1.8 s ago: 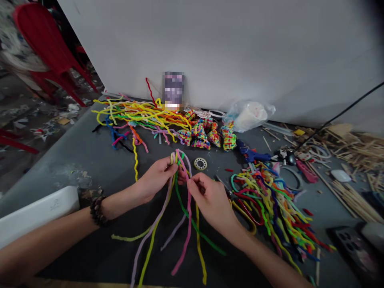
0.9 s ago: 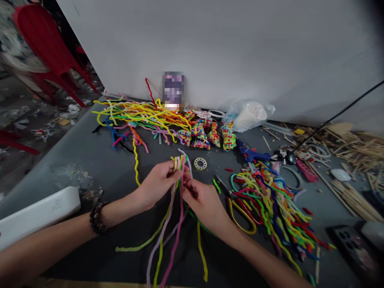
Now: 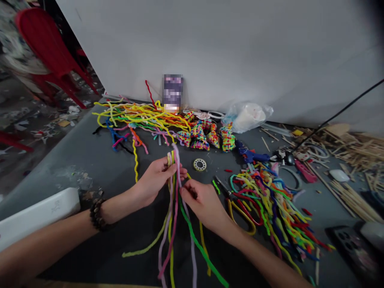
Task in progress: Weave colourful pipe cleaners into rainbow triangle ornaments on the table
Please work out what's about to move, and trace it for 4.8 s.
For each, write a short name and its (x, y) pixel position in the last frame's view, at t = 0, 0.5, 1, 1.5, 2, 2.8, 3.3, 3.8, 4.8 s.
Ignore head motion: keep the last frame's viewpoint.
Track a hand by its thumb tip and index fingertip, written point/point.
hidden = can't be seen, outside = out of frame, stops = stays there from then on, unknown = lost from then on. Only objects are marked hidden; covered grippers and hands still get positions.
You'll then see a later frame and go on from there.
bunch of multicoloured pipe cleaners: (176, 204) (173, 205) (177, 208) (179, 216) (181, 221) (181, 210) (185, 211) stops
red-orange pipe cleaner: (136, 138) (136, 138) (136, 138) (136, 138) (136, 138) (136, 138) (136, 138) (143, 127) (176, 173)
left hand: (184, 164)/(181, 166) (184, 164)/(183, 164) (185, 168)/(182, 169) (186, 176)/(186, 172) (180, 170)/(177, 171) (180, 169)/(180, 167) (168, 216)/(183, 207) (172, 222)/(198, 227) (179, 176)/(181, 181)
right hand: (183, 187)/(186, 197) (181, 189)/(188, 196) (192, 181)/(193, 187) (186, 192)/(187, 200) (172, 198)/(173, 210) (176, 207)/(180, 218) (151, 151)/(155, 150) (146, 126)/(149, 129) (186, 172)/(185, 171)

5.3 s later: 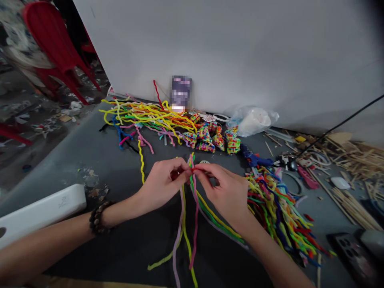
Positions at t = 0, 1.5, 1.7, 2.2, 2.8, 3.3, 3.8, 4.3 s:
red-orange pipe cleaner: (190, 172) (170, 183) (170, 182) (173, 179) (191, 176) (193, 174) (197, 182) (204, 190)
left hand: (190, 174)/(191, 179) (184, 180)/(188, 190) (183, 183)/(189, 192) (185, 180)/(191, 188) (183, 176)/(188, 187) (179, 177)/(189, 186) (195, 186)/(198, 189) (181, 194)/(194, 203)
right hand: (198, 171)/(194, 170) (202, 167)/(205, 179) (199, 172)/(206, 182) (205, 168)/(211, 178) (217, 163)/(223, 172) (214, 167)/(226, 172) (223, 158)/(232, 163) (214, 163)/(227, 163)

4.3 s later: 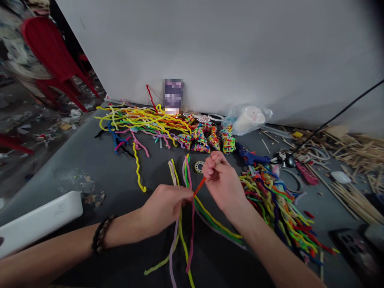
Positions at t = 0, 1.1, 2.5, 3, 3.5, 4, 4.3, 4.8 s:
bunch of multicoloured pipe cleaners: (189, 214) (189, 214) (189, 214) (189, 214) (189, 214) (186, 193) (184, 199) (181, 199)
red-orange pipe cleaner: (197, 191) (206, 178) (218, 205) (215, 208) (214, 212) (232, 191) (230, 193) (197, 196)
left hand: (176, 196)/(189, 205) (183, 181)/(187, 195) (193, 249)/(206, 263) (218, 261)/(216, 286) (223, 273)/outside (205, 242)/(213, 212) (205, 246)/(203, 220) (194, 224)/(194, 206)
right hand: (206, 164)/(219, 163) (246, 150)/(263, 152) (227, 156)/(237, 153) (218, 152)/(226, 152) (210, 153)/(216, 157) (216, 147)/(220, 153) (211, 152)/(217, 164) (202, 170)/(207, 178)

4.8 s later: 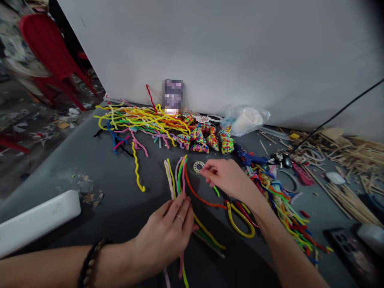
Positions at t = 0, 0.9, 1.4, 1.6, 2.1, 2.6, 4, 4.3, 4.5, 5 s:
bunch of multicoloured pipe cleaners: (180, 198) (183, 218) (182, 218) (181, 217) (182, 219) (180, 213) stops
red-orange pipe cleaner: (196, 195) (194, 213) (192, 215) (191, 216) (194, 209) (190, 205) stops
orange pipe cleaner: hidden hidden hidden hidden hidden (184, 125) (191, 137) (190, 139) (188, 136) (127, 180)
tangled pile of mostly yellow pipe cleaners: (144, 121) (144, 121) (144, 121) (144, 121) (144, 121) (147, 121) (136, 119) (133, 121) (136, 123) (136, 123)
left hand: (192, 224)/(192, 206) (189, 200)/(193, 182) (190, 202)/(197, 183) (190, 202)/(197, 183) (190, 210)/(197, 192) (178, 172)/(186, 174) (136, 123)/(123, 101) (147, 132)/(138, 115) (146, 131)/(139, 109) (173, 168)/(181, 165)
right hand: (200, 170)/(205, 178) (191, 173)/(192, 177) (179, 127)/(180, 118) (178, 124)/(179, 125) (177, 117)/(180, 111) (177, 125)/(178, 121) (243, 123)/(233, 132) (235, 125)/(227, 133) (239, 126)/(227, 133) (187, 161)/(192, 162)

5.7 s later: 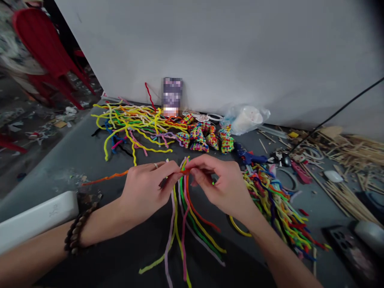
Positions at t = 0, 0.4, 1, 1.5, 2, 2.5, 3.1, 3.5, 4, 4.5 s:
orange pipe cleaner: (128, 173) (132, 174) (134, 181) (135, 175) (137, 181) (159, 178) (163, 190) (168, 181) (174, 184) (190, 175)
left hand: (178, 172)/(177, 175) (179, 177)/(174, 183) (177, 189)/(179, 197) (177, 176)/(180, 179) (176, 171)/(176, 176) (177, 175)/(182, 177) (171, 200)/(187, 210) (174, 179)/(182, 185) (173, 190)/(186, 197) (177, 175)/(184, 182)
right hand: (191, 170)/(186, 170) (191, 168)/(189, 171) (196, 179)/(191, 180) (196, 165)/(195, 169) (193, 162)/(198, 165) (202, 158)/(210, 161) (200, 174)/(212, 168) (213, 160)/(225, 162) (207, 175)/(222, 168) (220, 165)/(236, 162)

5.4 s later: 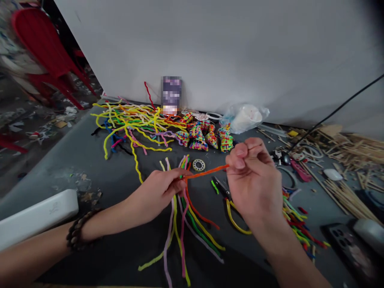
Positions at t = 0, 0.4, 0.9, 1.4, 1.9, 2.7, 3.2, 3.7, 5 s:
orange pipe cleaner: (198, 174) (208, 200) (201, 164) (208, 182) (220, 182) (222, 174) (222, 204) (234, 189) (227, 208)
left hand: (182, 180)/(188, 192) (176, 217)/(193, 231) (169, 163)/(180, 163) (178, 193)/(188, 204) (188, 201)/(200, 204) (190, 189)/(197, 198) (201, 249)/(198, 252) (206, 215)/(202, 226) (216, 268)/(205, 269)
right hand: (237, 145)/(253, 152) (225, 159)/(239, 152) (245, 148)/(269, 156) (250, 133)/(264, 146) (263, 132)/(284, 141) (269, 139)/(292, 138) (247, 138)/(263, 142) (304, 134)/(350, 143) (245, 130)/(256, 135)

